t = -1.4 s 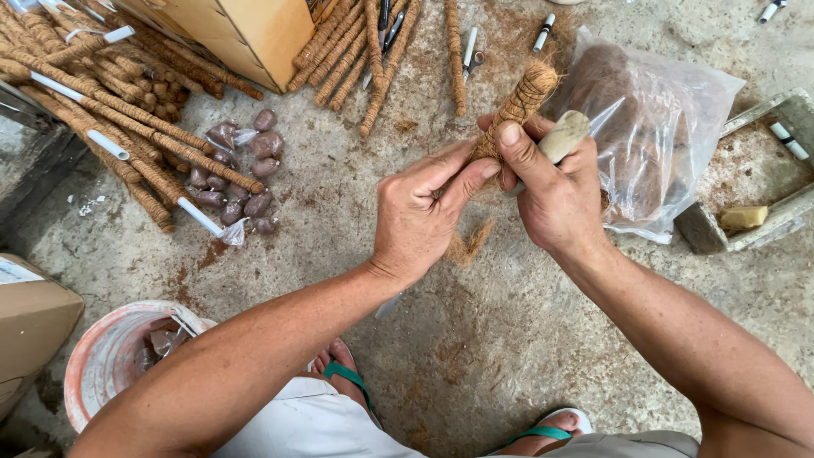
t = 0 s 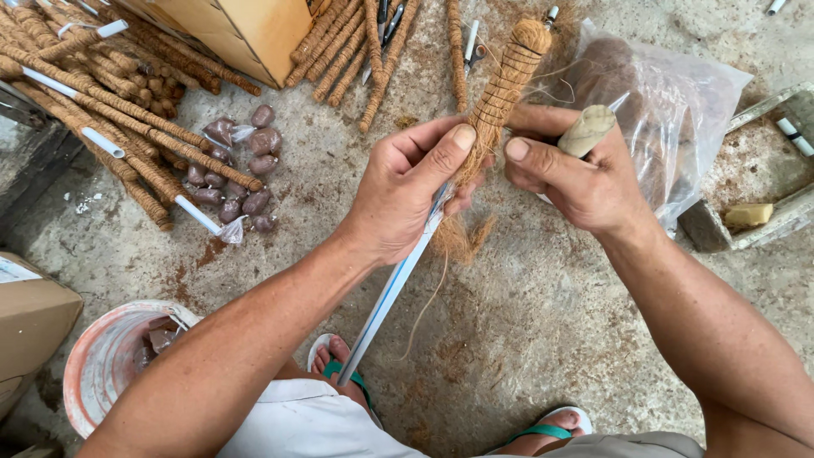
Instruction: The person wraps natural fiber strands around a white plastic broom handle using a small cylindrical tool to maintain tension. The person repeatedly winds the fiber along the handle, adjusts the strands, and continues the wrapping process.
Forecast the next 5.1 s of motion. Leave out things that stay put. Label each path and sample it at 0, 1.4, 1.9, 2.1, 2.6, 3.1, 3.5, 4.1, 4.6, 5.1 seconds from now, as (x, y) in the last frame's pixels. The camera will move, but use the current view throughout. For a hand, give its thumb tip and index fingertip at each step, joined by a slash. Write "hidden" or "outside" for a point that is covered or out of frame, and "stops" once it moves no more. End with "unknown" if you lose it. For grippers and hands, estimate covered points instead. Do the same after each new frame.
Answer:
white plastic pole wrapped with coir fiber: (463, 176) (461, 177) (466, 187) (474, 195) (479, 204) (473, 188) (472, 177) (471, 176) (500, 129) (485, 136)
tube spool of black thread: (580, 137) (544, 212) (521, 220) (528, 225) (527, 227) (558, 207) (564, 192) (550, 202) (566, 153) (565, 158)
left hand: (463, 140)/(488, 129) (449, 145)/(478, 135) (459, 142)/(499, 142) (468, 145)/(504, 153) (474, 153)/(516, 153) (463, 140)/(500, 135) (459, 134)/(490, 127) (462, 133)/(492, 125) (486, 148)/(498, 123) (471, 145)/(480, 138)
right hand: (521, 149)/(504, 136) (497, 190)/(516, 174) (482, 208)/(496, 211) (488, 210)/(506, 216) (482, 226)/(490, 230) (496, 197)/(517, 183) (502, 191)/(518, 178) (486, 201)/(512, 192) (509, 165)/(515, 152) (510, 167)/(515, 150)

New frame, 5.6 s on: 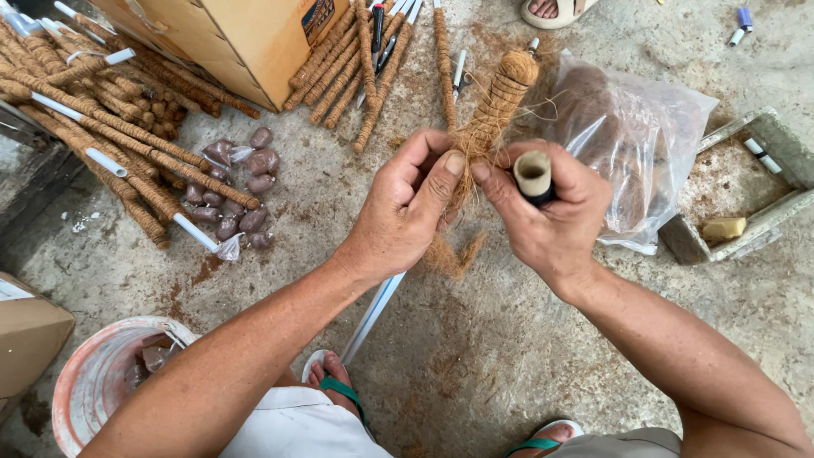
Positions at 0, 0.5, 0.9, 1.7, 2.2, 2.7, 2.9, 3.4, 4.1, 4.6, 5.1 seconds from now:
tube spool of black thread: (535, 178) (535, 182) (542, 153) (525, 160) (523, 173) (525, 156) (523, 148) (512, 154) (525, 160) (522, 210) (519, 213)
left hand: (459, 162)/(465, 168) (459, 165)/(462, 167) (477, 197)/(460, 140) (465, 183)/(459, 140) (453, 184)/(448, 134) (455, 183)/(447, 138) (454, 178)/(447, 134) (454, 183)/(449, 137) (459, 183)/(457, 141) (457, 173)/(458, 198) (456, 165)/(444, 200)
right hand: (481, 170)/(497, 164) (477, 185)/(494, 164) (482, 174)/(506, 162) (481, 150)/(497, 161) (482, 192)/(475, 171) (499, 175)/(489, 155) (490, 165)/(481, 159) (464, 173)/(471, 164) (477, 173)/(481, 161) (482, 203)/(495, 203) (474, 192)/(495, 188)

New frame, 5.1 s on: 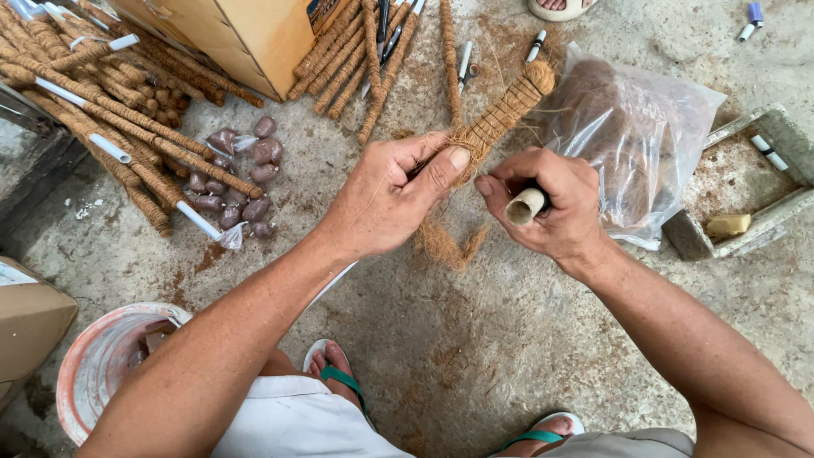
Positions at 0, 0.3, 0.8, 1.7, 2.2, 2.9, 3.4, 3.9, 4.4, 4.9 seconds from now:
white plastic pole wrapped with coir fiber: (471, 145) (468, 142) (479, 150) (461, 138) (449, 136) (359, 238) (358, 242) (486, 188) (470, 164) (411, 119)
tube spool of black thread: (527, 205) (534, 202) (539, 205) (493, 233) (482, 264) (537, 223) (528, 173) (498, 217) (503, 237) (483, 266)
left hand: (465, 155)/(451, 190) (468, 163)/(475, 154) (480, 177)/(491, 155) (456, 153)/(461, 154) (452, 153)/(443, 126) (487, 255)/(479, 240) (498, 265)/(486, 240) (478, 203)/(466, 201) (464, 176)/(446, 182) (409, 129)/(395, 140)
right hand: (481, 183)/(503, 180) (479, 178)/(497, 155) (493, 166)/(509, 160) (457, 199)/(499, 209) (466, 236)/(501, 237) (497, 221)/(527, 231) (491, 204)/(511, 216) (504, 192)/(492, 201) (471, 228)/(489, 232) (466, 240)/(484, 237)

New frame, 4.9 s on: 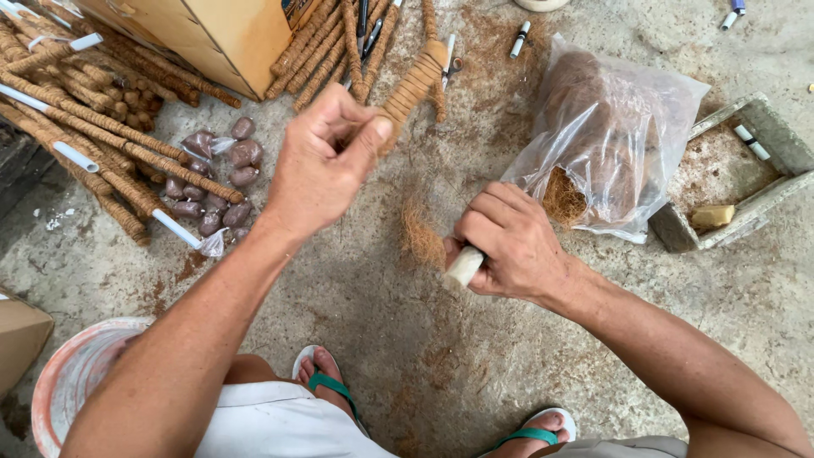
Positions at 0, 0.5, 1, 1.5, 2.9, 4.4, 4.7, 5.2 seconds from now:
white plastic pole wrapped with coir fiber: (389, 117) (371, 120) (330, 224) (347, 243) (398, 115) (374, 237) (472, 167) (413, 104)
tube spool of black thread: (467, 265) (457, 322) (560, 251) (581, 137) (510, 224) (547, 146) (543, 147) (494, 206)
left hand: (387, 127)/(373, 138) (366, 136)/(364, 151) (435, 230)/(446, 236) (457, 281)/(471, 270) (398, 124)/(386, 118) (502, 281)/(487, 279) (459, 188)/(445, 185) (419, 115)/(398, 110)
right hand: (450, 239)/(467, 236) (448, 271)/(473, 278) (501, 197)/(538, 199) (513, 151)/(554, 144) (471, 211)/(492, 227) (504, 172)/(531, 180) (515, 139)/(504, 153) (460, 205)/(478, 206)

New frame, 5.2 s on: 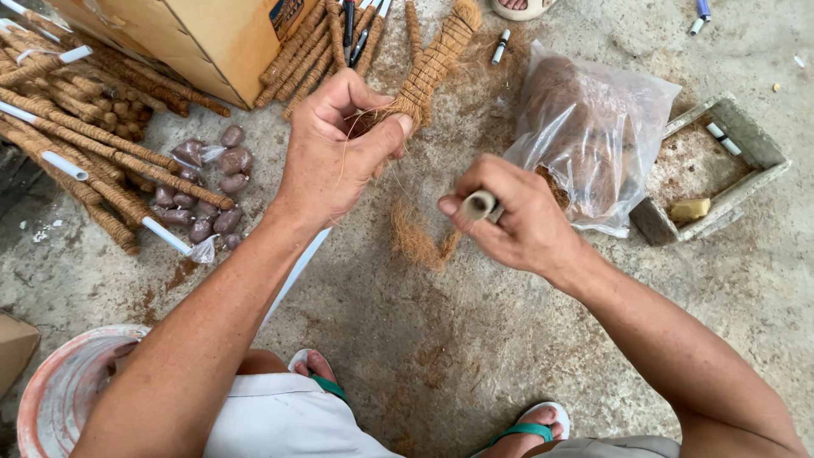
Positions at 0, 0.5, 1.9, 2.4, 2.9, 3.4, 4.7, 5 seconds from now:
white plastic pole wrapped with coir fiber: (402, 109) (394, 110) (400, 111) (400, 106) (355, 100) (346, 88) (370, 239) (362, 240)
tube spool of black thread: (482, 206) (509, 153) (508, 160) (511, 172) (424, 280) (470, 282) (577, 156) (550, 146)
left hand: (408, 120)/(388, 115) (398, 116)/(381, 116) (408, 122)/(385, 126) (403, 121)/(386, 122) (361, 112)/(352, 109) (346, 107)/(335, 108) (462, 276)/(473, 277) (466, 269)/(467, 268)
right hand: (450, 207)/(467, 207) (518, 140)/(495, 153) (540, 138)/(491, 151) (544, 148)/(500, 165) (392, 283)/(428, 289) (456, 256)/(484, 261) (536, 141)/(563, 151) (509, 167)/(539, 174)

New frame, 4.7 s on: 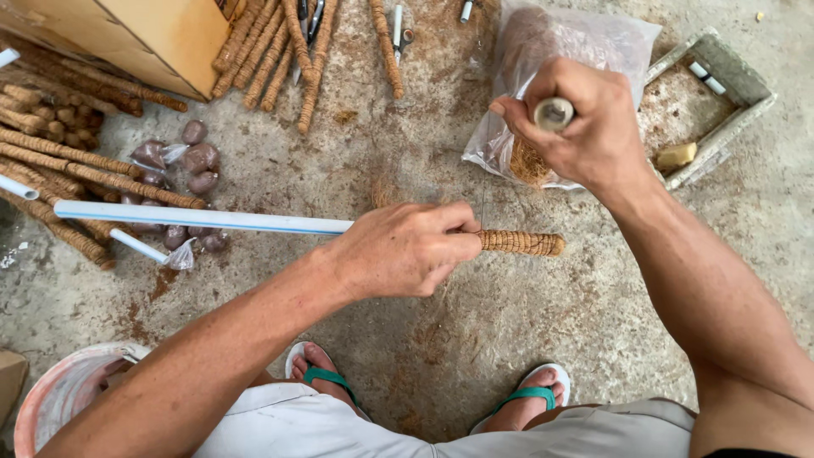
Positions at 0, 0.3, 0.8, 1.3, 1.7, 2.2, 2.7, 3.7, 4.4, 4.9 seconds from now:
white plastic pole wrapped with coir fiber: (346, 228) (336, 229) (343, 97) (306, 121) (309, 119) (262, 194) (304, 211) (334, 136) (326, 118) (252, 208)
tube spool of black thread: (553, 114) (525, 107) (455, 163) (413, 231) (388, 265) (443, 268) (503, 119) (435, 175) (417, 239) (466, 263)
left hand: (447, 255)/(457, 254) (449, 247)/(449, 247) (344, 107)/(329, 111) (305, 135)/(295, 138) (306, 131)/(294, 135) (357, 178)/(373, 182) (399, 233)/(422, 226) (340, 131)/(315, 130) (334, 129)/(313, 137) (365, 185)/(373, 200)
right hand: (510, 103)/(539, 111) (485, 135)/(517, 138) (428, 157)/(440, 168) (384, 218)/(410, 237) (370, 253)/(393, 254) (397, 257)/(427, 253) (464, 128)/(486, 141) (417, 160)/(429, 177) (388, 210)/(413, 228) (409, 235)/(440, 247)

